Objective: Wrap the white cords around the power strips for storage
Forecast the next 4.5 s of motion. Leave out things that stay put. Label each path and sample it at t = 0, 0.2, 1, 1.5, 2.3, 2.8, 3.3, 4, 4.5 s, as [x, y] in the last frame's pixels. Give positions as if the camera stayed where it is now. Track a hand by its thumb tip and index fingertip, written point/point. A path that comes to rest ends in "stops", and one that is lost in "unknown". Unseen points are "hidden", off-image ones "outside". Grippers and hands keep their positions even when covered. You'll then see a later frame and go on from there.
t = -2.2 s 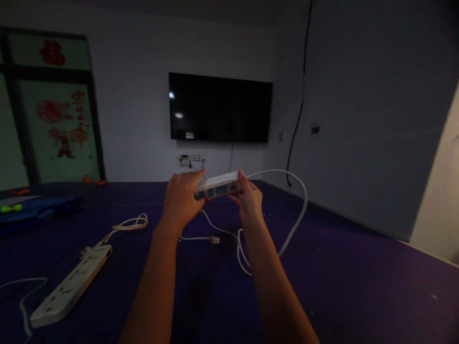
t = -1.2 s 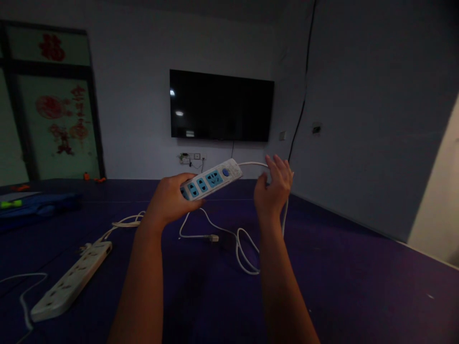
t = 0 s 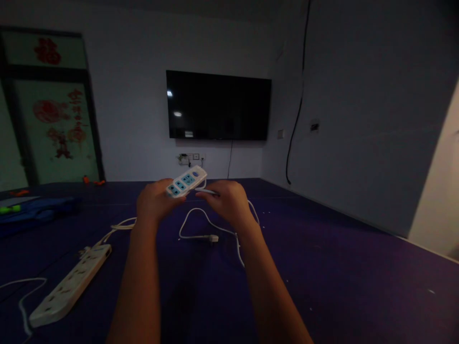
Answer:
white power strip with blue sockets and attached cord: [181, 185] [192, 198] [207, 200] [190, 172] [182, 179] [187, 209] [203, 227] [207, 197] [191, 173]
left hand: [184, 197]/[180, 190] [191, 211]/[193, 201] [201, 219]/[206, 196] [196, 186]/[186, 173] [185, 191]/[178, 179] [186, 224]/[183, 207] [192, 241]/[203, 220] [199, 209]/[201, 191] [196, 186]/[187, 172]
right hand: [197, 194]/[202, 198] [209, 187]/[210, 193] [222, 190]/[223, 190] [212, 184]/[209, 193] [209, 193]/[213, 196] [213, 196]/[217, 193] [222, 204]/[223, 198] [216, 195]/[219, 202] [209, 191]/[204, 197]

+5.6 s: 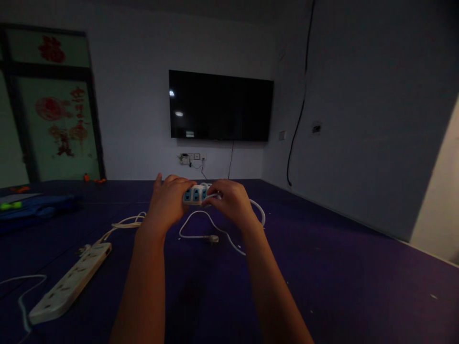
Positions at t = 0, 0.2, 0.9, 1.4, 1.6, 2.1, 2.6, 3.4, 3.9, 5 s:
white power strip with blue sockets and attached cord: [195, 195] [198, 203] [215, 235] [217, 198] [210, 182] [192, 170] [183, 170] [177, 181] [205, 198] [223, 184]
left hand: [187, 201]/[198, 188] [191, 210]/[200, 198] [201, 247]/[217, 225] [205, 211]/[211, 191] [206, 195]/[202, 179] [194, 184]/[185, 171] [184, 183]/[172, 167] [170, 192]/[170, 176] [195, 197]/[208, 192] [206, 198]/[211, 175]
right hand: [205, 199]/[208, 196] [207, 203]/[208, 196] [225, 218]/[220, 203] [220, 193]/[218, 204] [214, 192]/[213, 201] [210, 202]/[205, 193] [215, 210]/[206, 190] [222, 186]/[214, 182] [235, 177]/[229, 176] unknown

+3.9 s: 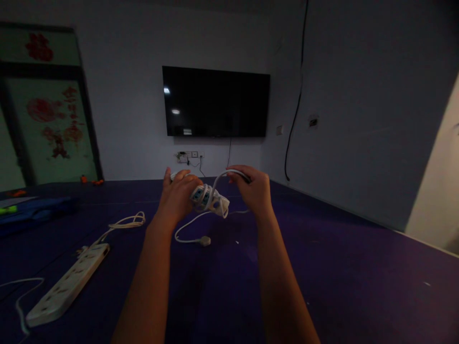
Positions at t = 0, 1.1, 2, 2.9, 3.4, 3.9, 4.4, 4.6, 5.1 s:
white power strip with blue sockets and attached cord: [200, 195] [217, 180] [195, 164] [214, 167] [211, 165] [210, 171] [203, 168] [202, 168] [213, 167]
left hand: [190, 194]/[203, 189] [200, 195]/[205, 171] [191, 180]/[183, 162] [209, 181]/[203, 172] [206, 179]/[209, 175] [208, 184]/[206, 188] [206, 183]/[188, 174] [201, 181]/[186, 173] [215, 187]/[199, 170]

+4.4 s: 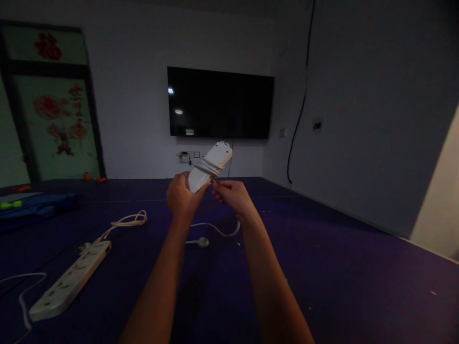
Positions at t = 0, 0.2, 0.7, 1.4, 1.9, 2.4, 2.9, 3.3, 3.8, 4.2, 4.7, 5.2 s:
white power strip with blue sockets and attached cord: [207, 168] [206, 168] [218, 168] [220, 168] [213, 168] [211, 168] [220, 168] [220, 168] [221, 166] [214, 165] [210, 164] [217, 169]
left hand: [210, 183]/[192, 174] [205, 182]/[190, 173] [219, 188]/[203, 171] [201, 168]/[208, 180] [201, 174]/[195, 170] [204, 182]/[194, 164] [211, 184]/[206, 167] [214, 187]/[204, 168] [184, 157]/[198, 169] [192, 165]/[196, 171] [198, 172]/[192, 168] [210, 179]/[195, 163]
right hand: [212, 185]/[211, 189] [204, 182]/[205, 190] [221, 168]/[218, 188] [229, 166]/[222, 182] [219, 170]/[213, 183] [220, 169]/[215, 182] [222, 168]/[221, 182] [221, 168]/[219, 178] [225, 167]/[221, 179] [215, 171]/[213, 180] [217, 171]/[213, 177] [222, 166]/[218, 178]

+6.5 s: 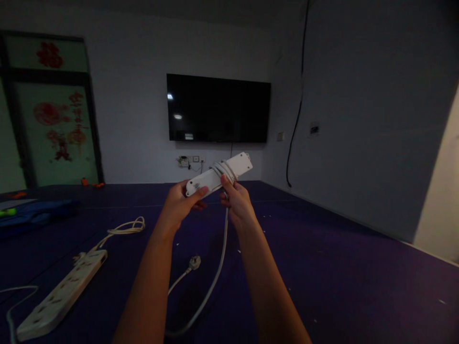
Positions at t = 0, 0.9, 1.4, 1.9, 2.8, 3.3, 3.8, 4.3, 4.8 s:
left hand: [209, 186]/[203, 183] [200, 189]/[200, 178] [201, 179]/[194, 174] [199, 180]/[196, 177] [206, 190]/[199, 172] [202, 184]/[193, 170] [190, 170]/[206, 184] [199, 180]/[195, 180] [204, 196]/[198, 182]
right hand: [221, 175]/[222, 182] [218, 174]/[214, 183] [221, 174]/[217, 181] [217, 176]/[215, 181] [221, 175]/[214, 185] stops

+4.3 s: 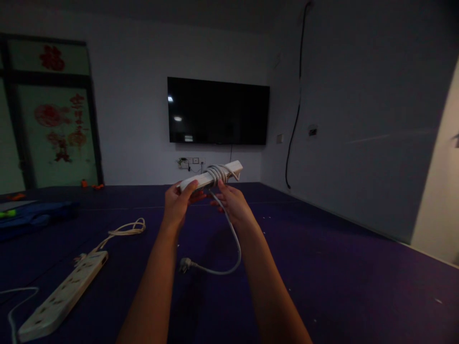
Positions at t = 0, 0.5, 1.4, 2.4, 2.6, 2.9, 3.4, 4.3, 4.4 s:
white power strip with blue sockets and attached cord: [211, 177] [216, 183] [215, 180] [216, 179] [219, 180] [222, 180] [219, 180] [214, 180] [216, 179]
left hand: [199, 181]/[196, 181] [205, 197]/[199, 183] [207, 185]/[203, 185] [199, 192]/[199, 179] [206, 192]/[206, 180] [203, 179]/[198, 178] [210, 182]/[206, 185] [201, 198]/[195, 178] [204, 199]/[197, 178]
right hand: [215, 180]/[213, 186] [219, 176]/[214, 187] [219, 178]/[217, 188] [218, 176]/[210, 190] [223, 175]/[212, 186] [229, 174]/[213, 185] [228, 176]/[213, 185] [214, 183]/[212, 191] [216, 182]/[213, 190]

